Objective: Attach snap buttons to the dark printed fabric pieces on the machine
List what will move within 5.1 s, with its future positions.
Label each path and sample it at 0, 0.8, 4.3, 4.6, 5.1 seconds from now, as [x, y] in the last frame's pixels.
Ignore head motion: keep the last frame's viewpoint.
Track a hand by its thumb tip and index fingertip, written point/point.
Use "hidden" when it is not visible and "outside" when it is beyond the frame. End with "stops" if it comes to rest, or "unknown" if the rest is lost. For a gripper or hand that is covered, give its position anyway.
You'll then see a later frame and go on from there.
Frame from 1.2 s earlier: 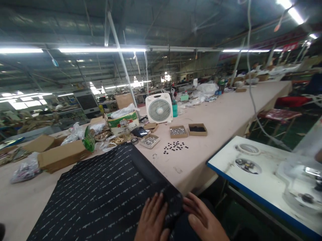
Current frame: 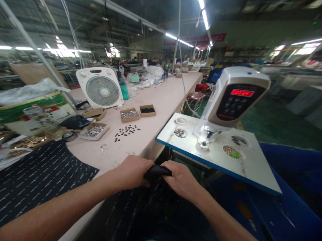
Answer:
dark printed fabric piece: [146, 204] [159, 202] hidden hidden [158, 211]
left hand: [148, 180]/[149, 172] [158, 183]/[161, 177] unknown

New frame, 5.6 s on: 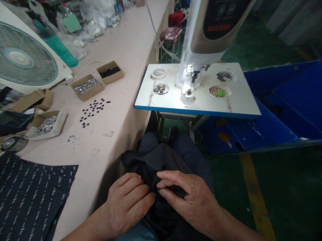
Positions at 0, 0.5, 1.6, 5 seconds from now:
dark printed fabric piece: [156, 175] [151, 180] [156, 184] hidden
left hand: [148, 200]/[154, 199] [148, 195]/[155, 194] [161, 198]/[152, 194] unknown
right hand: [162, 191]/[155, 176] [162, 191]/[152, 181] [164, 189]/[152, 169] [201, 79]/[198, 81]

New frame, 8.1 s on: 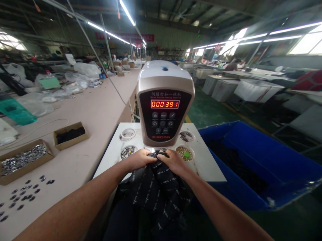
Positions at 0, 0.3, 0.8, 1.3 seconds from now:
left hand: [157, 161]/[155, 162] [156, 158]/[156, 160] [156, 159]/[154, 160] [154, 156]/[152, 156]

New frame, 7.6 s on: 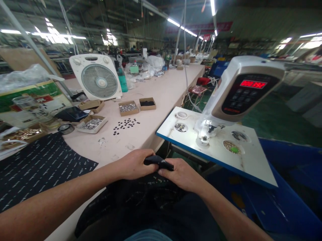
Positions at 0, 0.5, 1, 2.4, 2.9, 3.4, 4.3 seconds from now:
dark printed fabric piece: [146, 191] [147, 193] [145, 198] [142, 167] [147, 172] [152, 176] [154, 216]
left hand: [155, 166]/[154, 164] [144, 171]/[148, 168] [144, 179]/[152, 173] [145, 172]/[143, 173] [154, 177]/[147, 180] [149, 185]/[147, 187] [147, 212]/[152, 215]
right hand: [160, 171]/[163, 175] [160, 176]/[161, 178] [156, 174]/[155, 176] [148, 162]/[142, 153] [120, 133]/[119, 133] [122, 132]/[121, 134] [158, 208]/[159, 201]

